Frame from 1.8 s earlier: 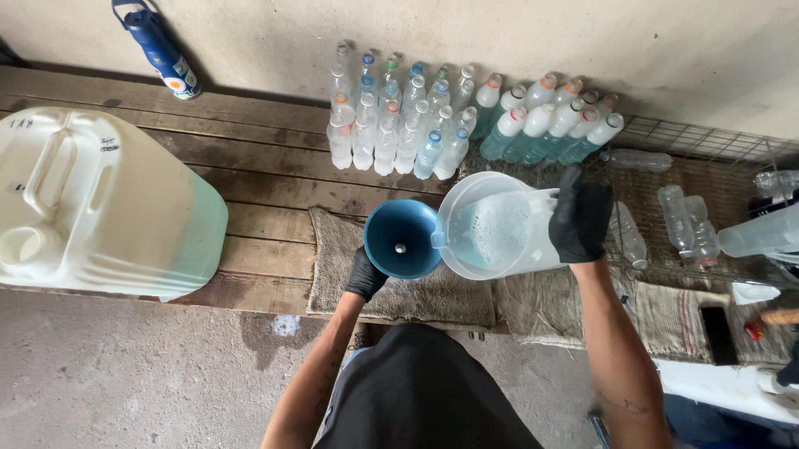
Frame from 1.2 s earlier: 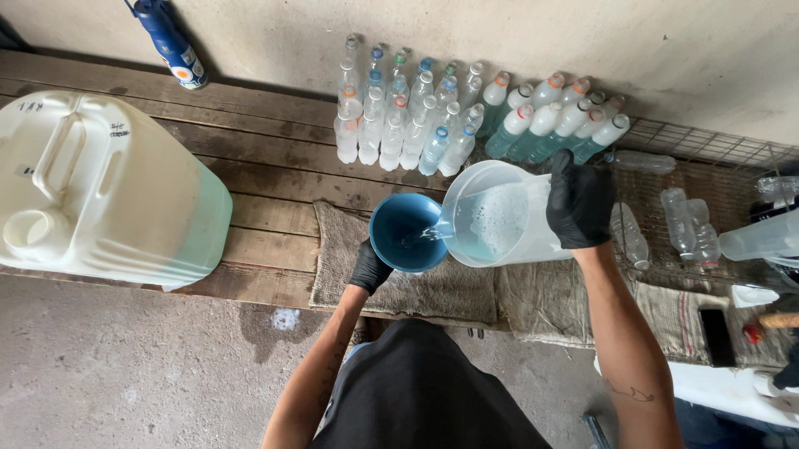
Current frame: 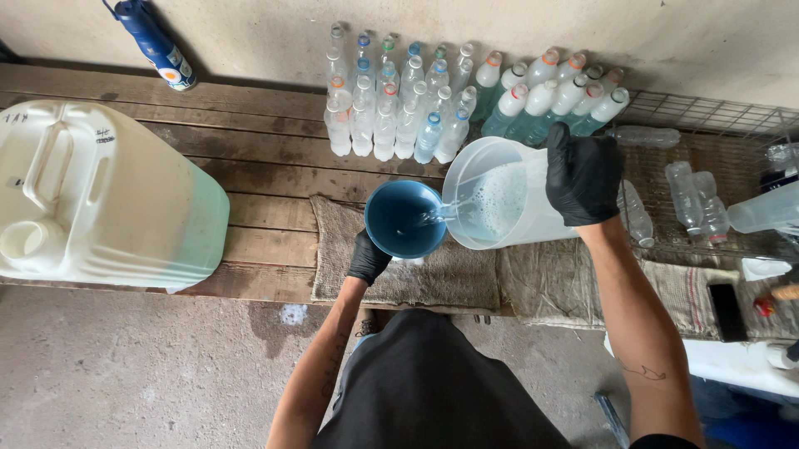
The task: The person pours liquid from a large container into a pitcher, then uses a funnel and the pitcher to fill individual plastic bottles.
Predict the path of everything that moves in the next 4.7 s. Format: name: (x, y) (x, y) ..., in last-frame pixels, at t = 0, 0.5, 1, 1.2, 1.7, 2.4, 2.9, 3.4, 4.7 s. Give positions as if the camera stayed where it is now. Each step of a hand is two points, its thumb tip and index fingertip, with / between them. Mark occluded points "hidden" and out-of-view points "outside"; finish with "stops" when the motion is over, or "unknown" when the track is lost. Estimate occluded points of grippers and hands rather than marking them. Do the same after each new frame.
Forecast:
blue plastic funnel: (406, 220) (404, 219) (404, 219) (404, 220) (402, 221) (402, 222) (401, 224) (401, 228) (543, 303)
translucent plastic pitcher: (508, 195) (508, 193) (507, 194) (508, 196) (505, 195) (506, 197) (510, 236) (500, 260) (500, 260)
left hand: (393, 238)/(391, 228) (392, 240)/(389, 230) (393, 239)/(389, 230) (392, 241)/(390, 230) (392, 241)/(388, 231) (394, 242)/(389, 232) (393, 244)/(389, 235) (399, 246)/(390, 234) (488, 102)/(485, 91)
right hand: (553, 127)/(554, 168) (553, 124)/(553, 169) (547, 125)/(548, 170) (548, 126)/(550, 173) (543, 122)/(546, 171) (559, 132)/(552, 177) (597, 235)/(568, 231) (540, 259)/(556, 242) (569, 324)/(558, 324)

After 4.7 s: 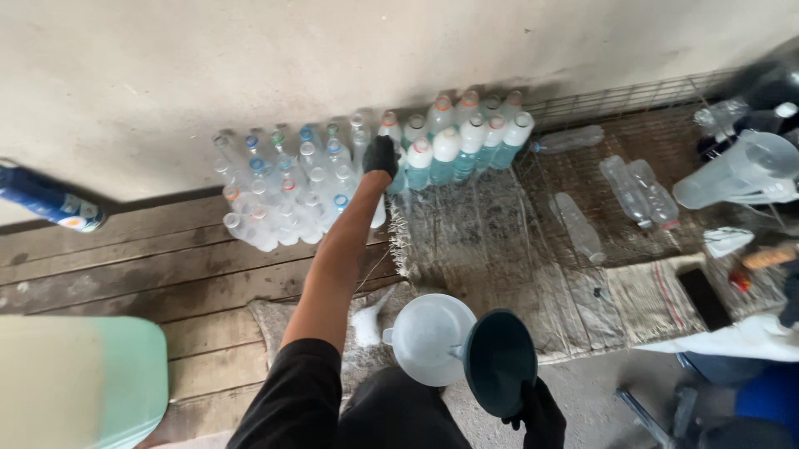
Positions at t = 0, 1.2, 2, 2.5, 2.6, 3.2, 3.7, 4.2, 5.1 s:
blue plastic funnel: (497, 362) (361, 305) (321, 314) (325, 307) (327, 303) (343, 300) (340, 304) stops
translucent plastic pitcher: (432, 338) (432, 338) (439, 330) (435, 324) (432, 320) (431, 293) (399, 299) (393, 297) (389, 301)
clear plastic bottle: (251, 232) (298, 315) hidden hidden hidden hidden hidden hidden hidden
left hand: (399, 152)/(394, 142) (303, 315)/(285, 305) (319, 330)/(310, 308) (325, 326)/(322, 308) (328, 326)/(327, 315) (344, 319)/(341, 313) (334, 329)/(335, 318) stops
right hand: (527, 383)/(519, 381) (399, 322)/(389, 330) (509, 310)/(488, 301) (506, 300)/(484, 300) (508, 293)/(497, 281) (486, 235)/(491, 214) (402, 217)/(430, 250) (378, 223)/(419, 260) (368, 228)/(412, 263)

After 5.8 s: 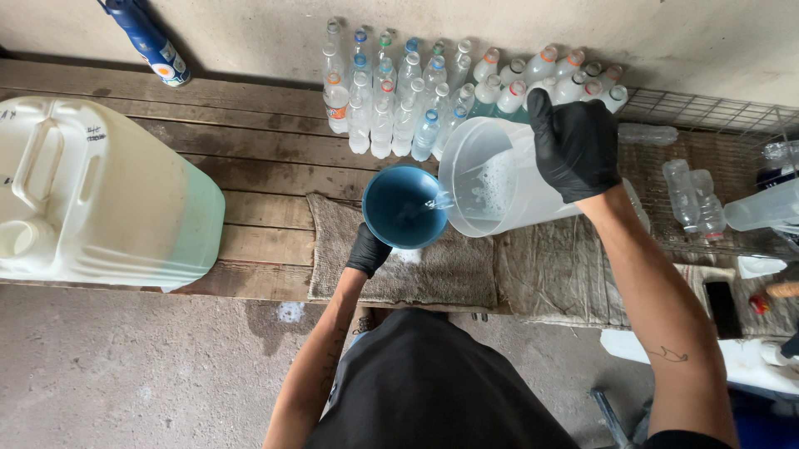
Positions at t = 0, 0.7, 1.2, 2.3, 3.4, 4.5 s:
blue plastic funnel: (404, 208) (400, 212) (400, 210) (485, 247) (495, 314) (484, 242)
translucent plastic pitcher: (511, 178) (514, 225) (477, 263) (468, 276) stops
clear plastic bottle: hidden hidden hidden (416, 219) (628, 131) (602, 122)
clear plastic bottle: (358, 126) (358, 126) (358, 126) (358, 126) hidden (350, 142)
left hand: (398, 227)/(399, 222) (398, 223)/(399, 214) (397, 222)/(396, 196) (409, 229)/(404, 211) (613, 126)/(610, 115) (354, 140)/(347, 128)
right hand: (531, 99)/(546, 149) (609, 215)/(592, 204) (552, 254)/(527, 257) (506, 266)/(500, 260) (519, 336)/(509, 326) (504, 269)/(499, 285)

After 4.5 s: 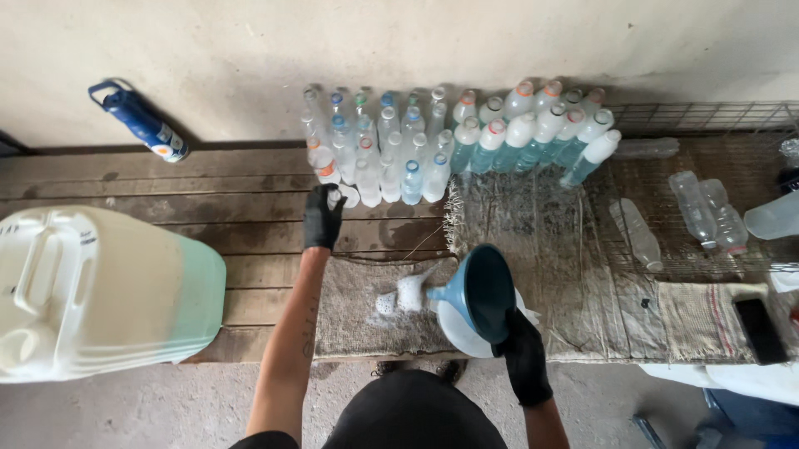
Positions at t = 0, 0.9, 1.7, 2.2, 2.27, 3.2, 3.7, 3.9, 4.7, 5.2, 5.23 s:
blue plastic funnel: (479, 293) (389, 275) (384, 276) (398, 273) (401, 273) (403, 272) (398, 272) (401, 272) (399, 276) (394, 281) (393, 282)
translucent plastic pitcher: (464, 329) (464, 329) (499, 292) (490, 260) (488, 259) (474, 256) (459, 255) (457, 258) (458, 253) (437, 253) (441, 255)
left hand: (344, 198)/(335, 188) (396, 294)/(389, 279) (378, 282)/(376, 263) (394, 288)/(393, 281) (396, 287)/(393, 280) (393, 295)/(394, 284) (392, 293)/(391, 282) (393, 295)/(393, 284) stops
right hand: (503, 320)/(499, 338) (541, 304)/(526, 288) (597, 261)/(585, 248) (532, 181)/(516, 212) (518, 176)/(513, 216) (448, 189)/(489, 228) (418, 199)/(462, 233) (409, 204)/(458, 237) (407, 223)/(448, 243) (389, 281)/(434, 280) (401, 275)/(443, 277)

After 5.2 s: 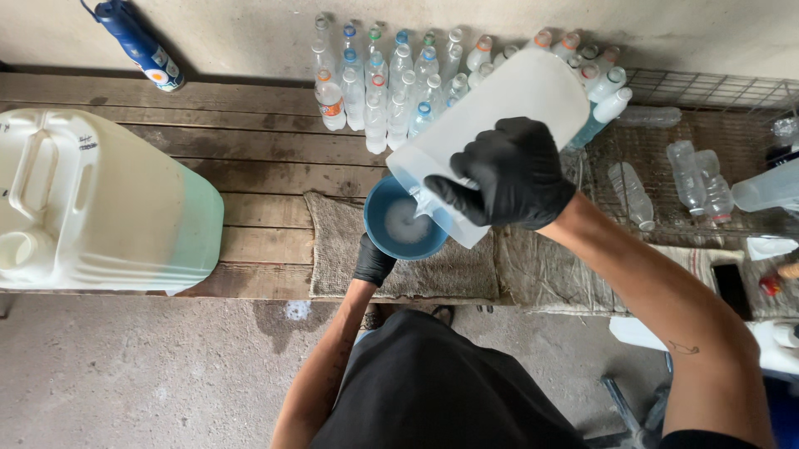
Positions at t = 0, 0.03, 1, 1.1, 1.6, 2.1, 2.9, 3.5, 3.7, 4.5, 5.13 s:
blue plastic funnel: (406, 218) (405, 219) (402, 214) (402, 214) (404, 217) (416, 217) (515, 260) (515, 283) (517, 282) (465, 225) (378, 233)
translucent plastic pitcher: (489, 143) (494, 147) (485, 230) (481, 231) (488, 236) (488, 236) (488, 236) (488, 236) (488, 236) (488, 236) (477, 242)
clear plastic bottle: hidden hidden hidden hidden hidden hidden (472, 159) (569, 120) stops
left hand: (408, 233)/(401, 219) (410, 232)/(402, 217) (402, 227)/(396, 205) (400, 229)/(395, 206) (401, 227)/(394, 207) (402, 242)/(397, 229) (481, 157)/(483, 136) (580, 114)/(578, 99) (586, 112)/(583, 96) (428, 227)/(436, 208) (369, 261)/(362, 251)
right hand: (431, 180)/(472, 187) (442, 176)/(480, 185) (552, 241)/(532, 243) (545, 242)/(527, 242) (529, 238)/(534, 221) (457, 227)/(454, 218) (538, 283)/(528, 285) (534, 303)/(526, 295) (538, 300)/(527, 292) (522, 246)/(506, 235) (487, 283)/(505, 270)

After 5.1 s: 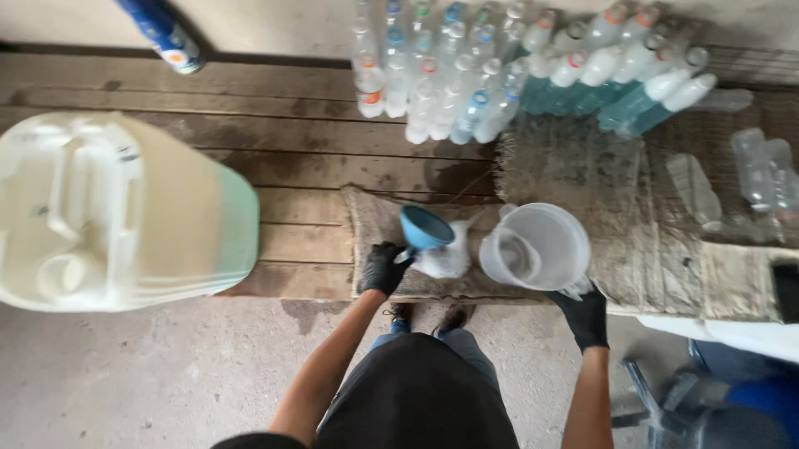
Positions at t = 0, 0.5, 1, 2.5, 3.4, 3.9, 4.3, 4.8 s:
translucent plastic pitcher: (537, 248) (523, 313) outside outside outside outside outside (188, 448)
large white jerrycan: (122, 212) (173, 181) hidden (245, 213) (248, 235) stops
left hand: (414, 261)/(407, 249) (109, 191)/(85, 191) unknown
right hand: (543, 290)/(563, 276) (515, 348)/(546, 346) outside outside outside outside outside outside

